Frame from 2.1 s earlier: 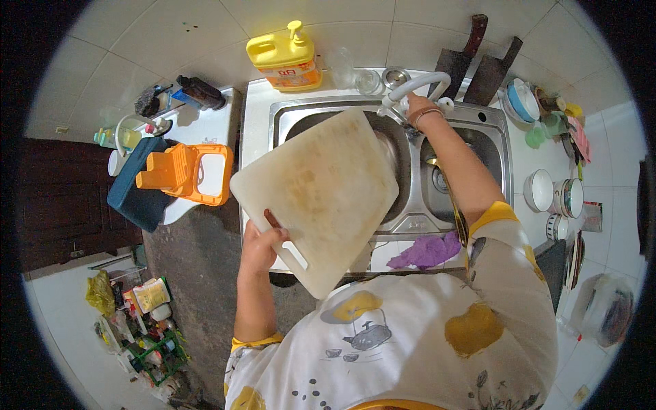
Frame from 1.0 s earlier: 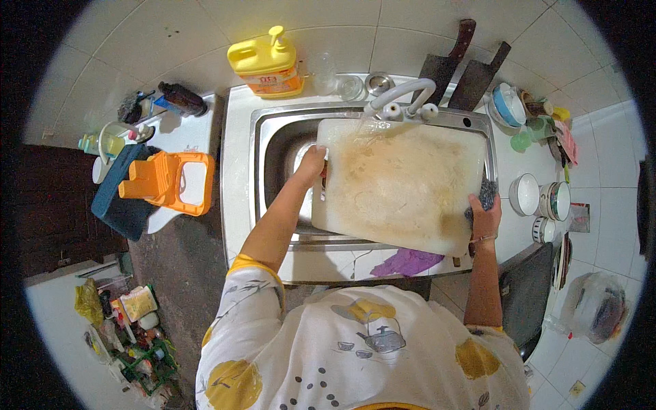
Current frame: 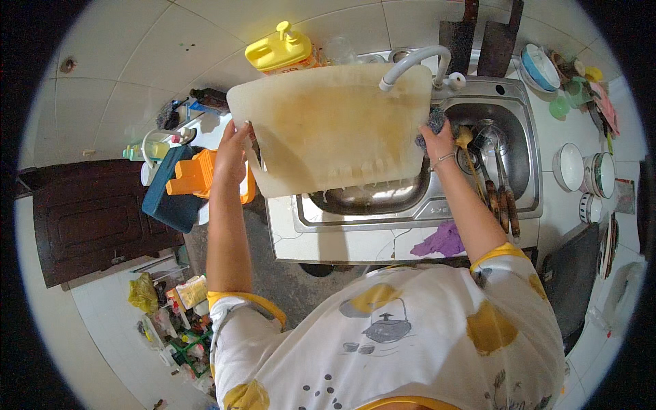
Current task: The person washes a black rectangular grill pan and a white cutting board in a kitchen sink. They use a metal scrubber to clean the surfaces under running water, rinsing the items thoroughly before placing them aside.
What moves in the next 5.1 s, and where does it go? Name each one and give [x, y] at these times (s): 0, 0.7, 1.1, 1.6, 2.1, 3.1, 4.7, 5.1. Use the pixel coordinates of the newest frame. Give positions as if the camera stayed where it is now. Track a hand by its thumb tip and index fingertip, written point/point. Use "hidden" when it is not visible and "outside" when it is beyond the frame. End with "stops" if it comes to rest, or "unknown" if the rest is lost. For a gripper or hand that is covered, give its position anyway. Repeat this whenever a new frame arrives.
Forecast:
white plastic cutting board: [333, 129] [327, 183] [329, 190] [339, 184] [341, 184] [334, 179] [330, 175] [326, 176]
steel wool scrubber: [433, 125] [395, 116] [404, 113] [418, 110] [353, 119] [312, 72] [336, 144] [319, 165]
left hand: [248, 125]/[246, 117] [276, 210]/[269, 195] [292, 226]/[282, 211] [299, 198]/[295, 187] [286, 187]/[274, 182] [265, 53]/[278, 28] [299, 212]/[289, 205] [300, 212]/[293, 205]
right hand: [418, 124]/[435, 115] [392, 118]/[400, 106] [419, 95]/[424, 75] [408, 92]/[427, 81] [353, 122]/[350, 110] [317, 62]/[311, 61] [348, 144]/[345, 140] [331, 158]/[333, 157]

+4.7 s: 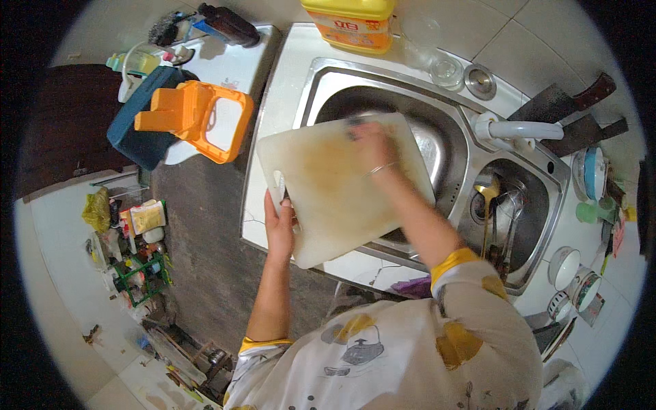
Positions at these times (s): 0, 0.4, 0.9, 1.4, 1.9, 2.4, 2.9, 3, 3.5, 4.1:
white plastic cutting board: [344, 184] [340, 183] [333, 190] [334, 193] [337, 194] [336, 196] [336, 193] [333, 194] [329, 190] [336, 187]
steel wool scrubber: [355, 128] [327, 149] [366, 154] [391, 178] [412, 174] [386, 189] [305, 157] [327, 139] [347, 115] [260, 135]
left hand: [287, 202]/[276, 186] [288, 203]/[280, 187] [289, 199]/[282, 183] [290, 197]/[284, 183] [292, 188]/[292, 178] [289, 188]/[291, 180] [285, 189]/[280, 173] stops
right hand: [369, 134]/[366, 128] [345, 148]/[348, 145] [374, 168]/[376, 154] [384, 188]/[396, 169] [400, 180]/[405, 179] [374, 206]/[389, 189] [331, 165]/[328, 152] [347, 151]/[344, 139] [361, 132]/[358, 119] [282, 153]/[268, 138]

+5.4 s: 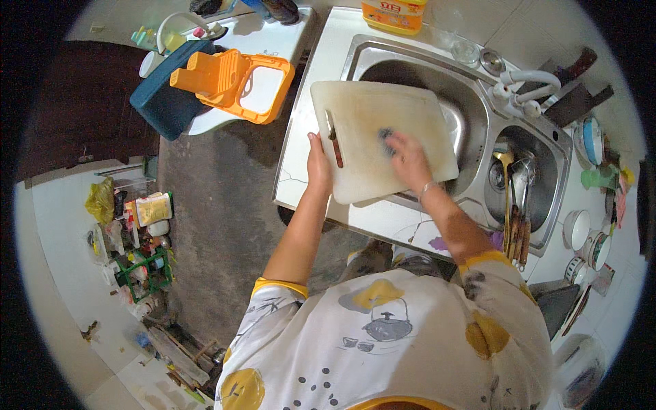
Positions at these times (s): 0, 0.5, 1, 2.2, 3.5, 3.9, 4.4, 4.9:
white plastic cutting board: [381, 138] [382, 141] [385, 140] [355, 135] [351, 136] [349, 136] [347, 137] [355, 135]
steel wool scrubber: [386, 141] [399, 169] [387, 142] [427, 139] [440, 151] [435, 121] [401, 78] [432, 111]
left hand: [310, 133]/[337, 132] [306, 134]/[339, 129] [328, 130]/[337, 137] [312, 166]/[313, 149] [304, 169]/[307, 152] [302, 169]/[302, 154] [299, 171]/[297, 159] [304, 166]/[303, 153]
right hand: [395, 159]/[385, 144] [398, 189]/[391, 175] [387, 160]/[384, 149] [410, 148]/[413, 134] [419, 159]/[428, 153] [423, 129]/[428, 122] [398, 91]/[403, 81] [428, 112]/[437, 108]

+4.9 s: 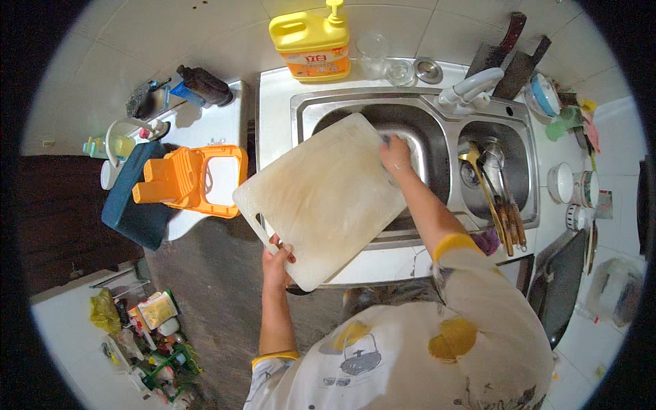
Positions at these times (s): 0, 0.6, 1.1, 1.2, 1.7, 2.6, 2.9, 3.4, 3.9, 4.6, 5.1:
white plastic cutting board: [325, 198] [326, 194] [326, 199] [324, 200] [329, 195] [324, 199] [326, 202] [335, 203] [338, 199] [342, 189] [408, 218]
steel wool scrubber: [386, 141] [390, 153] [279, 169] [295, 156] [330, 211] [322, 211] [356, 147] [348, 140] [394, 154] [453, 163] [481, 179]
left hand: [288, 245]/[283, 232] [290, 244]/[284, 230] [291, 244]/[283, 231] [292, 244]/[284, 230] [289, 242]/[282, 226] [280, 232]/[288, 229] [287, 233]/[290, 228] [302, 236]/[297, 228] [302, 240]/[296, 224] [316, 225]/[307, 191] [367, 237]/[393, 219]
right hand: [384, 145]/[390, 137] [383, 169]/[388, 154] [299, 170]/[293, 161] [316, 156]/[311, 148] [346, 219]/[339, 204] [338, 220]/[332, 205] [355, 164]/[353, 155] [348, 155]/[345, 142] [391, 173]/[388, 156] [451, 163]/[451, 153] [487, 171]/[484, 163]

